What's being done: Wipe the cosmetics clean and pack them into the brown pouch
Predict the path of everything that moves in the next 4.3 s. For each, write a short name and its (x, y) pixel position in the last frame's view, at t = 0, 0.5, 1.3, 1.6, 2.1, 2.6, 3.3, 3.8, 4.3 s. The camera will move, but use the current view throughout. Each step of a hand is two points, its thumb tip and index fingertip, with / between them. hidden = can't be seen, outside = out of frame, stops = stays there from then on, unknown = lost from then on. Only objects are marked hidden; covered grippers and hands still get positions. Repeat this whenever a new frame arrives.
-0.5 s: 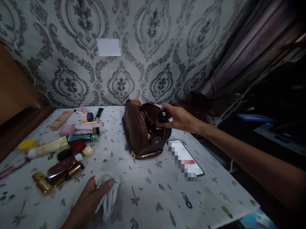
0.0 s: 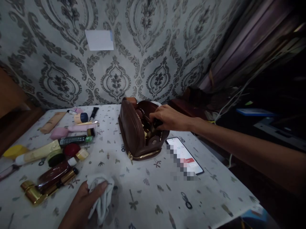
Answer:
white wiping cloth: (101, 195) (101, 195) (100, 200) (99, 200) (94, 190) (84, 177) (51, 171) (37, 181) (66, 189)
dark red bottle with white cap: (56, 174) (56, 174) (56, 174) (56, 174) (56, 174) (56, 174) (59, 171) (55, 171) (81, 183)
left hand: (109, 179)/(103, 181) (108, 180)/(104, 181) (106, 184)/(101, 188) (105, 183)/(101, 185) (92, 179)/(90, 184) (88, 184)/(88, 170) (52, 181)/(49, 172) (52, 193)/(51, 179) (72, 200)/(73, 180)
right hand: (157, 126)/(153, 124) (156, 125)/(152, 124) (156, 119)/(152, 121) (156, 120)/(152, 121) (120, 152)/(115, 149) (96, 174)/(89, 174) (94, 181)/(88, 181) (89, 184)/(85, 178) (87, 188)/(85, 170)

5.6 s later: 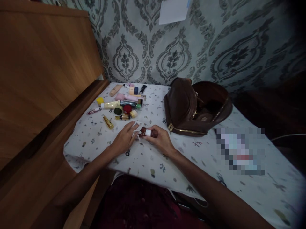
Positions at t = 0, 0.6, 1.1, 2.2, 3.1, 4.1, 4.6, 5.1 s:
white wiping cloth: (137, 130) (144, 132) (134, 130) (134, 129) (137, 126) (143, 129) (139, 127) (146, 128)
dark red bottle with white cap: (148, 132) (151, 133) (144, 131) (144, 130) (148, 127) (151, 128) (145, 130) (154, 126)
left hand: (137, 133)/(140, 126) (141, 136)/(143, 128) (134, 134)/(132, 125) (138, 133)/(133, 130) (131, 132)/(139, 123) (136, 136)/(145, 122) (132, 134)/(140, 121) (140, 135)/(147, 123)
right hand: (143, 137)/(147, 133) (147, 136)/(147, 132) (146, 134)/(146, 130) (149, 130)/(148, 125) (151, 128)/(153, 128) (150, 129)/(153, 128) (147, 135)/(145, 127) (153, 126)/(157, 125)

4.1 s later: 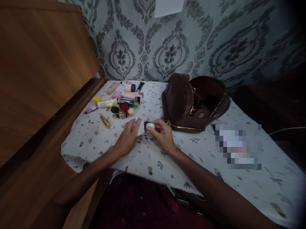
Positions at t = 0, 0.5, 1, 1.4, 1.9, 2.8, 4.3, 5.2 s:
white wiping cloth: (140, 127) (136, 125) (143, 126) (139, 125) (141, 129) (150, 130) (197, 131) (197, 123)
dark red bottle with white cap: (147, 126) (142, 128) (150, 124) (149, 124) (151, 122) (159, 129) hidden (213, 102)
left hand: (133, 135)/(141, 120) (129, 132)/(137, 119) (137, 133)/(144, 121) (135, 133)/(140, 129) (143, 126)/(144, 130) (150, 132)/(152, 123) (189, 136)/(203, 119) (183, 125)/(207, 111)
right hand: (146, 127)/(150, 126) (143, 133)/(142, 125) (150, 124)/(153, 123) (150, 122)/(152, 125) (151, 122)/(152, 126) (149, 132)/(151, 132) unknown

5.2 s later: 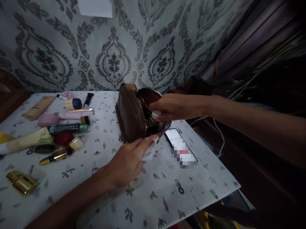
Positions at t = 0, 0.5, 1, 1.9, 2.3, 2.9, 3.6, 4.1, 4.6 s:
white wiping cloth: (150, 151) (151, 105) (158, 110) (162, 115) (162, 116) (110, 151) (72, 175) outside (34, 151)
left hand: (139, 156)/(156, 134) (148, 107)/(151, 106) (153, 114)/(154, 114) (159, 120)/(156, 119) (159, 119)/(157, 119) (115, 152)/(116, 151) (72, 177)/(79, 165) outside (44, 150)/(33, 140)
right hand: (157, 118)/(158, 117) (158, 120)/(153, 116) (159, 122)/(159, 112) (164, 130)/(163, 122) (161, 128)/(162, 123) (165, 131)/(160, 120) (153, 163)/(150, 143) (91, 180)/(88, 180) (78, 182)/(73, 182)

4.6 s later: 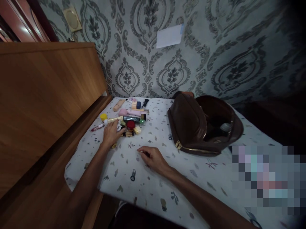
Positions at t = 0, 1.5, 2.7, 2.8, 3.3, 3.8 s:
white wiping cloth: (119, 127) (110, 122) (131, 141) (131, 146) (144, 148) (143, 145)
round dark green jar: (122, 128) (122, 128) (139, 146) (139, 146) (147, 148) (146, 152)
left hand: (124, 128)/(119, 121) (113, 120)/(114, 123) (138, 152)/(137, 132) (135, 155)/(135, 135) (136, 150)/(146, 142) (144, 148)/(139, 142)
right hand: (141, 153)/(137, 152) (141, 152)/(137, 153) (139, 154)/(140, 140) (139, 154)/(141, 140) (142, 152)/(141, 145) (144, 153)/(141, 143)

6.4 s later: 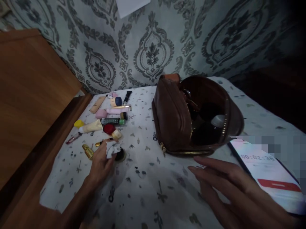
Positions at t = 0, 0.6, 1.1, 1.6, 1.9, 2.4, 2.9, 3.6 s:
white wiping cloth: (112, 149) (69, 149) (99, 151) (86, 122) (78, 120) (74, 118) (72, 125) (69, 136)
left hand: (114, 150)/(117, 144) (74, 144)/(79, 144) (99, 152)/(104, 146) (87, 122)/(89, 121) (80, 119)/(83, 121) (75, 116)/(79, 117) unknown
right hand: (202, 181)/(188, 170) (138, 173)/(130, 172) (131, 162)/(127, 160) (130, 164)/(126, 162) (131, 164)/(126, 164) (131, 164)/(126, 164) (130, 164)/(126, 163) (123, 172)/(115, 171)

